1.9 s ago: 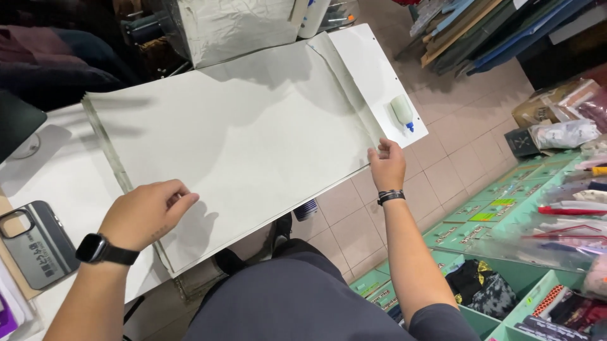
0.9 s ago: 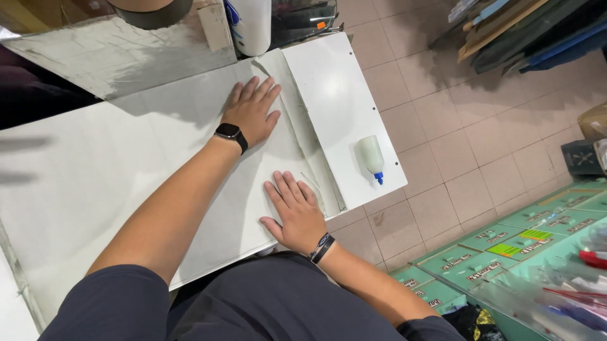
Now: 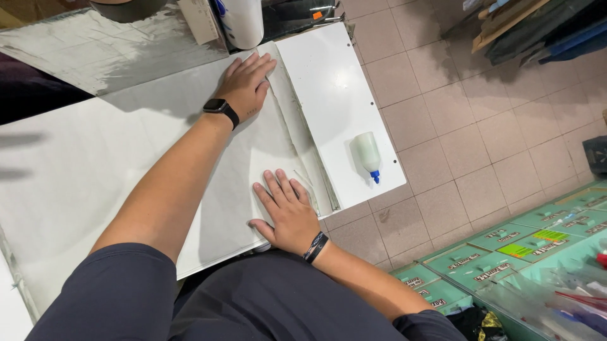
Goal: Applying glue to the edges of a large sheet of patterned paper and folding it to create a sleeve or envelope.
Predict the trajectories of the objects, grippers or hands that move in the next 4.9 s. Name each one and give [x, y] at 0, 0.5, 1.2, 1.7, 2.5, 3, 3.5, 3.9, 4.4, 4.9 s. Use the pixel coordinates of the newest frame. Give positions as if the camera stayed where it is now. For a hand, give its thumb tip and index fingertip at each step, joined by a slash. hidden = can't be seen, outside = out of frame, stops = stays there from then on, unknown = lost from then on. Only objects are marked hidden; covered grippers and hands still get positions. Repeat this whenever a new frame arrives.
large paper sheet, white with a green and blue patterned side: [152, 180] [152, 180] [150, 176] [143, 194] [158, 188] [136, 217] [112, 255] [95, 289] [110, 294] [148, 232]
left hand: [264, 84]/[276, 64] [295, 124]/[278, 85] [286, 163]/[298, 156] [262, 153]/[252, 150] [206, 247]/[207, 222] [156, 318]/[179, 305] outside/[85, 335] outside outside/[3, 292] [45, 183]/[72, 167]
right hand: [250, 221]/[255, 185] [251, 222]/[255, 187] [264, 225]/[269, 226] [273, 224]/[298, 200] [309, 214]/[326, 201] [256, 305]/[258, 308] outside [221, 304]/[227, 298] [196, 336]/[208, 330] [253, 275]/[255, 280]

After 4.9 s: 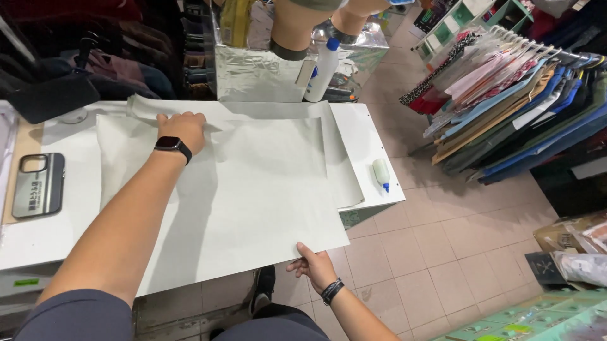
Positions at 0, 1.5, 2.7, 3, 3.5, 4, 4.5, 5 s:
large paper sheet, white with a green and blue patterned side: [223, 194] [228, 167] [239, 158] stops
small glue bottle with blue nozzle: [381, 173] [381, 173] [374, 125] [340, 97] [335, 98] [331, 98] [334, 105] [336, 118]
left hand: [185, 133]/[198, 133] [302, 158]/[302, 141] [319, 131]/[316, 119] [318, 133]/[317, 118] [320, 133]/[315, 119] [319, 135]/[315, 116] stops
right hand: [297, 243]/[292, 255] [302, 204]/[296, 221] [375, 121]/[375, 122] [338, 92]/[342, 94] [329, 95]/[337, 94] [324, 98]/[332, 93] [327, 105]/[333, 103] [330, 116]/[334, 117]

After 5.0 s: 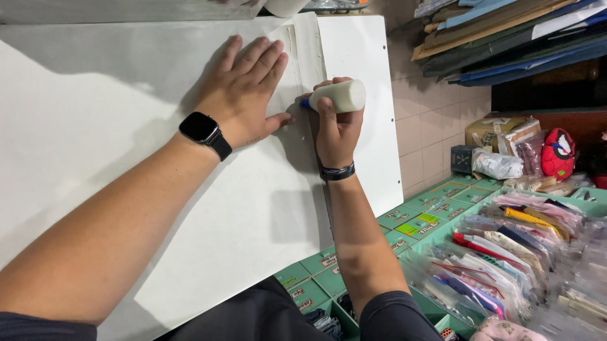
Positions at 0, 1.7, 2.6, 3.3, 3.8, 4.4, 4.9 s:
small glue bottle with blue nozzle: [337, 98] [363, 242] [251, 285] outside outside outside outside
right hand: [325, 98]/[331, 86] [349, 251]/[355, 229] [224, 309]/[240, 259] outside outside outside outside

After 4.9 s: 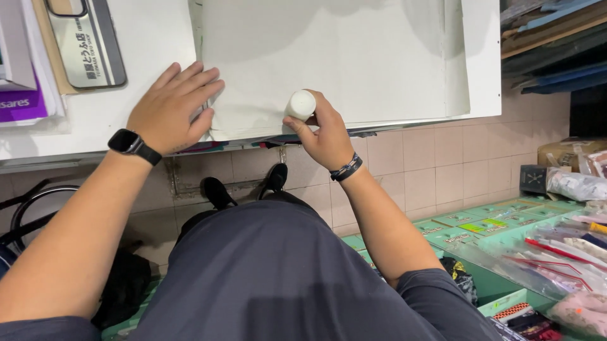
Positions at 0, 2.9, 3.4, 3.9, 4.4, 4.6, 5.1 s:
large paper sheet, white with a green and blue patterned side: [327, 47] [327, 47] [327, 47] [344, 41] [350, 43] [369, 43] [367, 36]
small glue bottle with blue nozzle: [301, 106] [493, 72] [486, 68] stops
left hand: [209, 111]/[222, 84] [207, 91]/[195, 60] [224, 71]/[213, 42] [256, 80]/[236, 51] [249, 97]/[239, 67] [261, 101]/[244, 65] [357, 112]/[364, 92]
right hand: [287, 119]/[296, 99] [485, 64]/[506, 84] [444, 49]/[455, 45] [281, 60]/[280, 63] [300, 51]/[305, 61] [352, 55]/[355, 61] [378, 72]/[379, 72]

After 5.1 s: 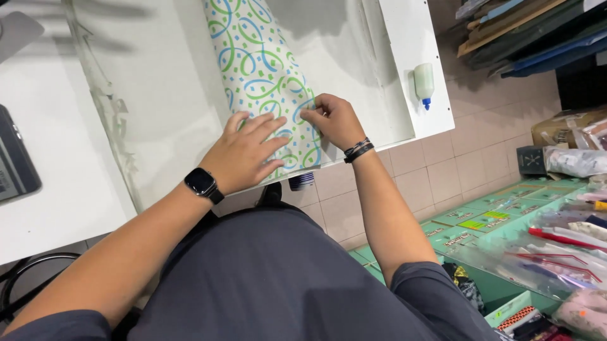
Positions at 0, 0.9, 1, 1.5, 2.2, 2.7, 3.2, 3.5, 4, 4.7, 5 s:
large paper sheet, white with a green and blue patterned side: [303, 71] [310, 77] [310, 78] [310, 77] [309, 77] [309, 76] [311, 77] [311, 78] [316, 83] [312, 85] [310, 86]
left hand: [283, 163]/[287, 141] [308, 166]/[316, 160] [307, 167]/[316, 161] [302, 167]/[313, 162] [298, 168]/[314, 162] [299, 168]/[315, 161] [301, 170]/[314, 164] [298, 168]/[309, 163] [278, 198]/[295, 169] [250, 206]/[267, 178] [238, 207]/[254, 181]
right hand: [308, 113]/[311, 110] [307, 134]/[310, 109] [308, 137]/[310, 111] [308, 145]/[309, 112] [309, 144]/[307, 112] [308, 143]/[308, 112] [310, 144]/[320, 101] [312, 144]/[316, 104] [313, 145]/[315, 106] [298, 159]/[326, 104] [312, 162]/[334, 105]

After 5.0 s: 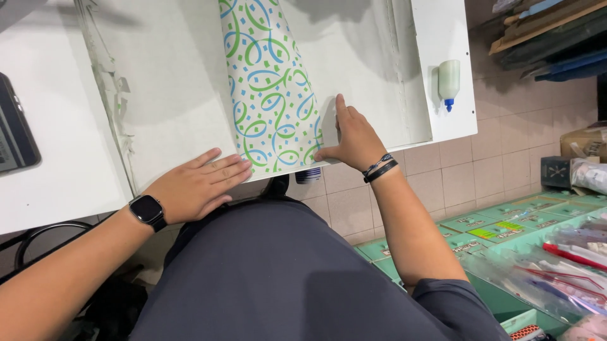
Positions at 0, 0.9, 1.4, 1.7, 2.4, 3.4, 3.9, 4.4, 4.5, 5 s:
large paper sheet, white with a green and blue patterned side: [318, 78] [306, 65] [310, 62] [310, 58] [311, 64] [318, 63] [328, 67] [321, 67] [317, 64] [301, 66]
left hand: [231, 199]/[250, 174] [235, 182]/[237, 140] [228, 91]/[226, 53] [211, 24]/outside outside [236, 77]/[226, 48] [244, 87]/[235, 59] [282, 110]/[267, 86] [283, 111]/[271, 91] [325, 81]/[323, 82]
right hand: [313, 160]/[342, 99] [259, 183]/[243, 174] [265, 191]/[247, 176] [263, 187]/[242, 175] [265, 189]/[252, 182] [410, 155]/[408, 151] [427, 137]/[425, 139] [395, 139]/[393, 138] [385, 141]/[383, 141] [352, 151]/[351, 150]

